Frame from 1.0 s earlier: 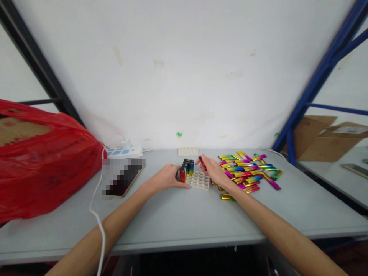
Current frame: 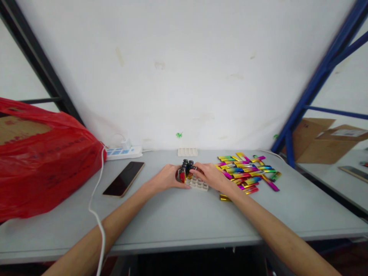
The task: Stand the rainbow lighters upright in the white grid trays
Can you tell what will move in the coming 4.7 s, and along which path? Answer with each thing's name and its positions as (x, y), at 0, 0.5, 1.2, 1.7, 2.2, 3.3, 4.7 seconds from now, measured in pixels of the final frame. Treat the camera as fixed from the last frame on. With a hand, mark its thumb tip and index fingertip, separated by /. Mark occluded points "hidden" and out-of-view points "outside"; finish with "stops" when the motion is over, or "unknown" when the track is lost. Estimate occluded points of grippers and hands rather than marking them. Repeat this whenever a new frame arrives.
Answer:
green and gold lighter: hidden (224, 158) (224, 158) (224, 159) (217, 154) (207, 166) (190, 174)
right hand: (191, 171)/(191, 172) (190, 171)/(192, 169) (223, 158)/(219, 155) (223, 159)/(221, 159) (214, 151)/(215, 156) (203, 156)/(206, 169) (189, 172)/(195, 171)

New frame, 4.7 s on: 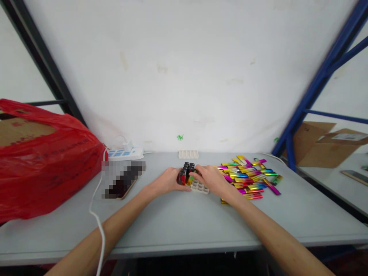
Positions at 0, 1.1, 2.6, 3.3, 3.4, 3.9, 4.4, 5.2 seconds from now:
magenta and gold lighter: hidden hidden (218, 160) (209, 162) (211, 165) (213, 166) (197, 179) (189, 180)
right hand: (190, 175)/(195, 173) (188, 178)/(191, 175) (216, 161)/(216, 160) (205, 157)/(206, 165) (203, 159)/(208, 169) (204, 161)/(210, 170) (192, 174)/(200, 181) (198, 167)/(203, 175)

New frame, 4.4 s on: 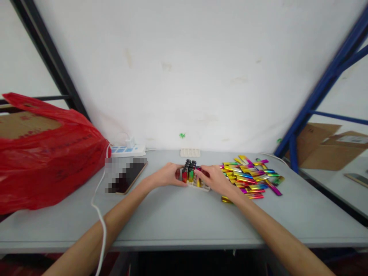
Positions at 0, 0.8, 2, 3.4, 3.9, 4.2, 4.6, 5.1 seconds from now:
magenta and gold lighter: (198, 177) (190, 177) stops
silver and gold lighter: hidden hidden (212, 162) (211, 165) (201, 167) (198, 169) stops
right hand: (194, 171)/(201, 179) (199, 165)/(205, 173) (209, 162)/(209, 161) (205, 160)/(211, 170) (200, 164)/(204, 171) (197, 170)/(199, 172) (217, 161)/(213, 160) (220, 164)/(220, 164)

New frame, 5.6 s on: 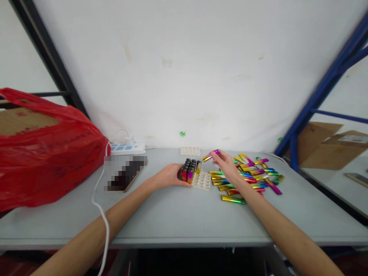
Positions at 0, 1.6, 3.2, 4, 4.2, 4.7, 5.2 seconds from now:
magenta and gold lighter: (211, 156) hidden (197, 169) stops
silver and gold lighter: hidden hidden hidden (235, 160) (232, 151) (220, 157) (214, 163)

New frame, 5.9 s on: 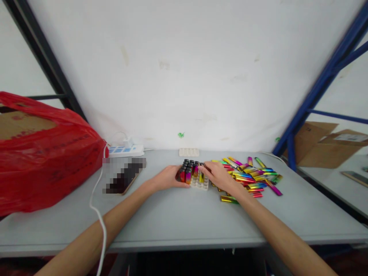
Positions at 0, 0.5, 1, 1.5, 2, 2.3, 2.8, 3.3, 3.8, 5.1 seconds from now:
red and gold lighter: hidden (221, 165) (221, 165) (221, 165) (221, 167) (220, 155) (211, 160) (213, 165) (201, 172) (195, 174)
right hand: (198, 167)/(205, 175) (194, 173)/(198, 171) (211, 158)/(211, 163) (222, 165)/(219, 163) (220, 168)/(221, 169) (218, 156)/(218, 155) (208, 155)/(208, 161) (205, 160)/(211, 169) (197, 171)/(203, 176) (216, 161)/(216, 158)

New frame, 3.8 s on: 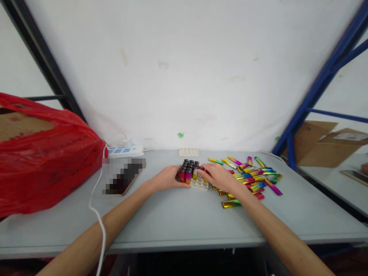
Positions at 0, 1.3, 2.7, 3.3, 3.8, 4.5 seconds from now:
green and gold lighter: (216, 161) (214, 159) (204, 170) (195, 178) stops
right hand: (197, 171)/(203, 177) (216, 161)/(216, 158) (200, 165)/(203, 171) (191, 175)/(198, 179) (192, 178)/(198, 179) (227, 163)/(224, 161)

